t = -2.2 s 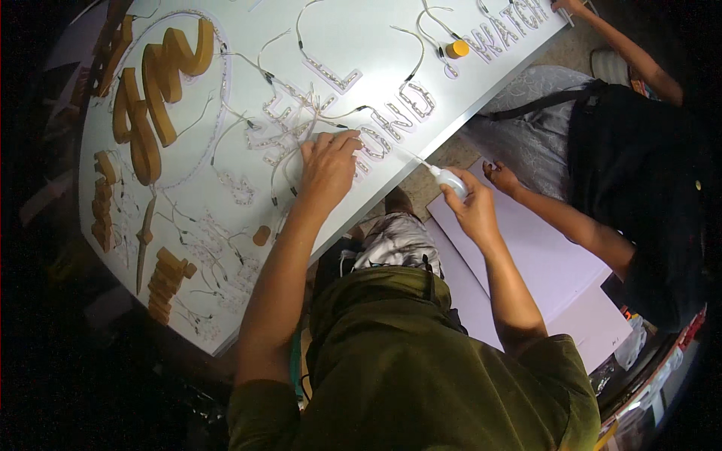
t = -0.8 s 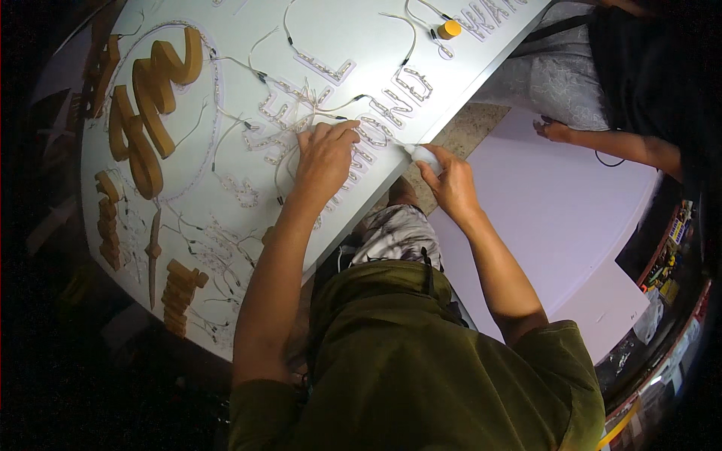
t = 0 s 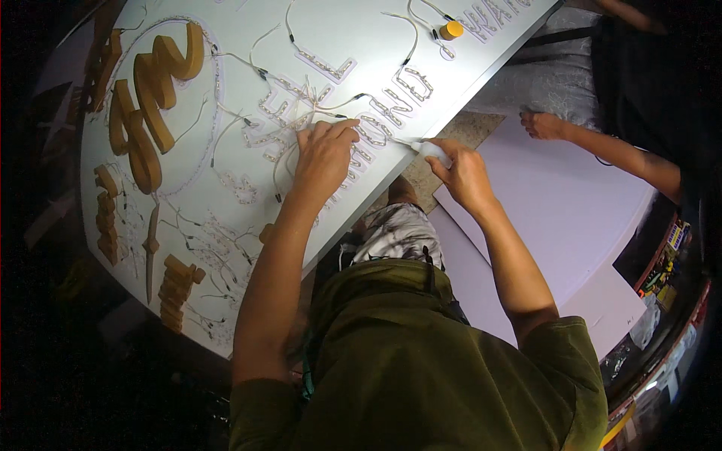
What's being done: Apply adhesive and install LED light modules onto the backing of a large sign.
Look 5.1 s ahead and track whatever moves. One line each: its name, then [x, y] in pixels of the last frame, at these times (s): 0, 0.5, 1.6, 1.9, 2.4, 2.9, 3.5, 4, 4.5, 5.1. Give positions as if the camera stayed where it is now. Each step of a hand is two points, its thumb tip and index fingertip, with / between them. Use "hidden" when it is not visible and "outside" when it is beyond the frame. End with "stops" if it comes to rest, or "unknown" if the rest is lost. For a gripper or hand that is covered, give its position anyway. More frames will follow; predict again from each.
white glue bottle with long nozzle: [434, 153] [441, 154] [437, 195] [417, 211] [402, 205] [401, 194] [405, 188] [406, 184] [407, 183] [415, 190]
left hand: [346, 146]/[354, 141] [345, 146]/[354, 141] [343, 142]/[361, 130] [333, 131]/[358, 116] [330, 126]/[357, 116] stops
right hand: [431, 160]/[431, 143] [439, 161]/[439, 145] [430, 200]/[431, 186] [399, 225]/[408, 199] [391, 210]/[401, 199] [391, 198]/[401, 187] [394, 189]/[402, 183] [393, 186]/[403, 180] [395, 185]/[404, 180] [408, 193]/[414, 193]

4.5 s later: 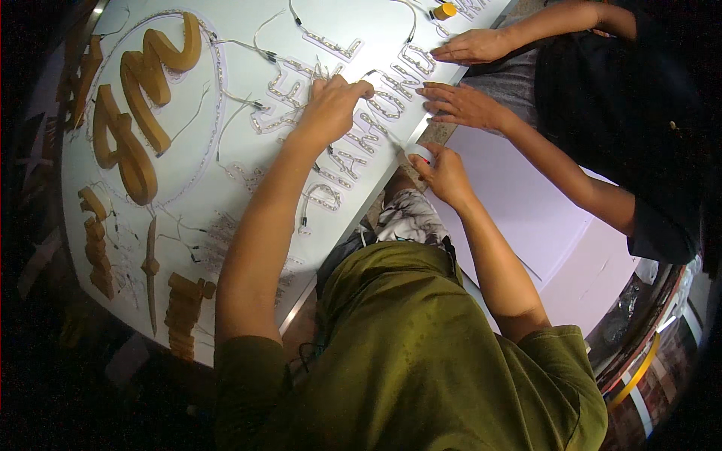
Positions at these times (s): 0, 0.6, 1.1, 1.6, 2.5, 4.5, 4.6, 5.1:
white glue bottle with long nozzle: [420, 154] [429, 161] [446, 171] [444, 66] [411, 37] [418, 37] [417, 35] [451, 22]
left hand: [342, 105]/[367, 94] [343, 104]/[369, 94] [352, 115]/[371, 103] [367, 135]/[378, 116] [371, 137]/[374, 116] [372, 138]/[377, 116] [373, 138]/[377, 117] [368, 125]/[375, 101]
right hand: [410, 157]/[415, 154] [423, 163]/[427, 164] [439, 174]/[436, 167] [431, 82]/[428, 56] [422, 42]/[402, 32] [428, 36]/[408, 29] [431, 36]/[409, 28] [452, 38]/[440, 20]

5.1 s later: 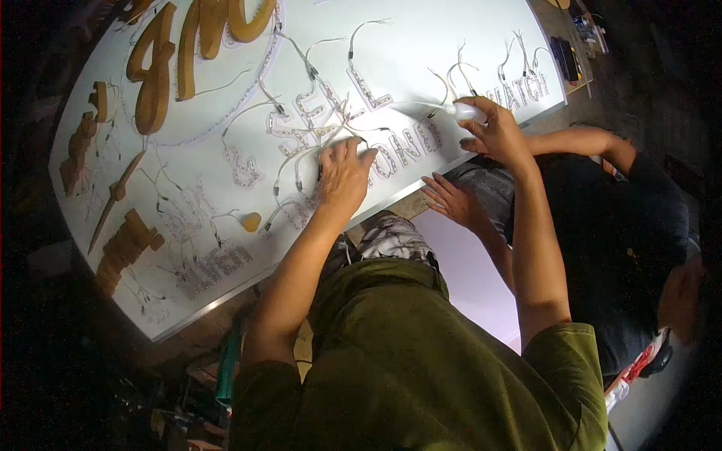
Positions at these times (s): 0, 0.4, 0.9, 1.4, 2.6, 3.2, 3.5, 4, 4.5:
white glue bottle with long nozzle: [468, 113] [478, 150] [437, 220] [434, 225] [401, 198] [399, 196] [400, 196] [405, 200] [411, 212]
left hand: [358, 167]/[374, 150] [356, 166]/[371, 149] [330, 189]/[342, 172] stops
right hand: [462, 126]/[460, 106] [469, 160]/[471, 142] [430, 227]/[436, 212] [428, 229]/[437, 213] [398, 206]/[406, 190] [396, 204]/[403, 189] [396, 205]/[404, 189] [402, 207]/[408, 191] [410, 221]/[414, 206]

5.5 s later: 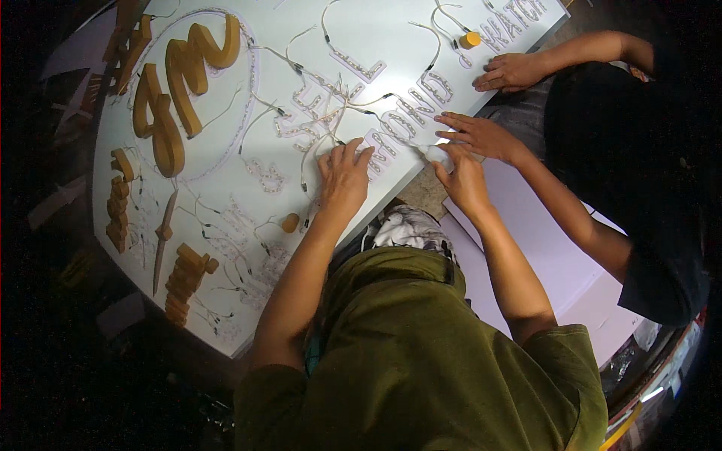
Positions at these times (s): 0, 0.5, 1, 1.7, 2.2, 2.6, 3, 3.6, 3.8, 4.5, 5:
white glue bottle with long nozzle: [437, 154] [434, 153] [449, 166] [421, 93] [412, 81] [405, 82] [405, 78] [404, 76] [396, 83] [386, 94] [389, 89]
left hand: [362, 169]/[369, 150] [360, 171]/[367, 150] [361, 169]/[368, 150] [367, 168]/[376, 146] [372, 172]/[377, 149] [371, 173]/[377, 149] [372, 173]/[378, 148] [365, 182]/[367, 156] stops
right hand: [436, 163]/[441, 147] [433, 161]/[438, 143] [447, 173]/[451, 158] [431, 97]/[416, 84] [421, 83]/[403, 74] [415, 84]/[398, 77] [415, 79]/[395, 73] [415, 79]/[395, 71] [406, 85]/[384, 80] [396, 94]/[374, 89] [399, 88]/[376, 86]

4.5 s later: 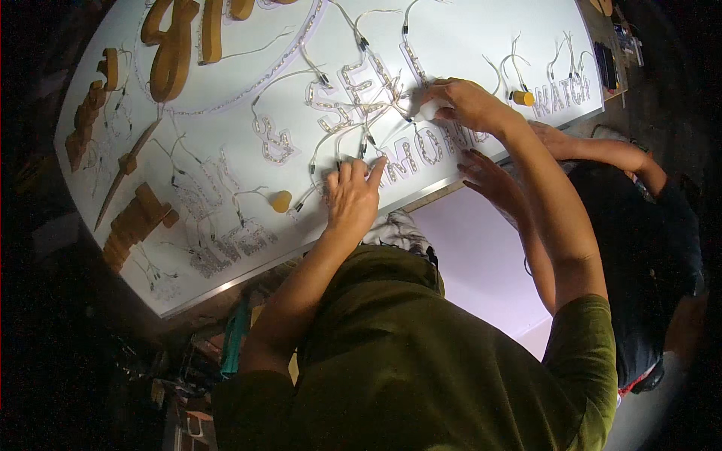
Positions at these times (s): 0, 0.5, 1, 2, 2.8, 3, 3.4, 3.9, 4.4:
white glue bottle with long nozzle: [431, 108] [436, 105] [448, 110] [432, 109] [434, 106] [455, 103] [456, 184] [412, 227] [402, 215]
left hand: [370, 184]/[381, 159] [370, 184]/[380, 160] [371, 183]/[380, 160] [369, 184]/[380, 162] [364, 182]/[379, 161] [363, 173]/[378, 159] [362, 157]/[375, 151] [352, 152]/[372, 145] [341, 162]/[355, 148]
right hand: [441, 114]/[422, 99] [445, 109]/[425, 96] [457, 116]/[441, 101] [441, 115]/[422, 101] [445, 111]/[428, 93] [458, 116]/[446, 94] [449, 196]/[446, 169] [403, 236]/[404, 223] [394, 219]/[395, 213]

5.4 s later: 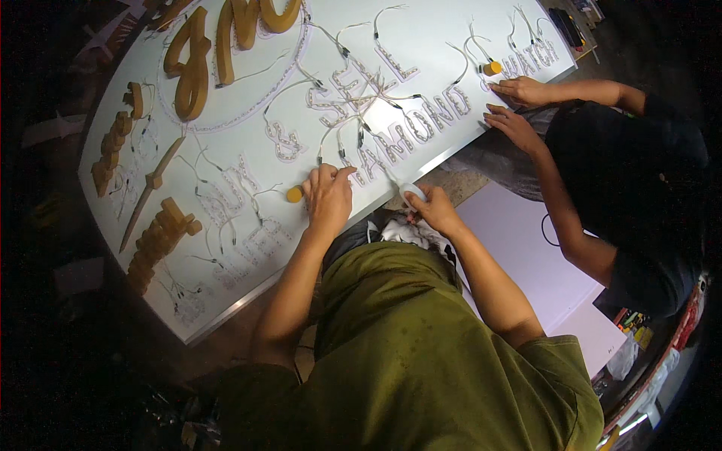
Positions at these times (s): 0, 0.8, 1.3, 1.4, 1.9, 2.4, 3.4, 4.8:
white glue bottle with long nozzle: [412, 194] [414, 195] [417, 205] [418, 205] [410, 195] [440, 187] [428, 165] [422, 162]
right hand: [404, 194]/[406, 199] [407, 193]/[406, 198] [411, 204]/[411, 211] [412, 205]/[411, 212] [404, 194]/[402, 201] [432, 194]/[430, 183] [430, 175]/[429, 158] [425, 171]/[423, 157]

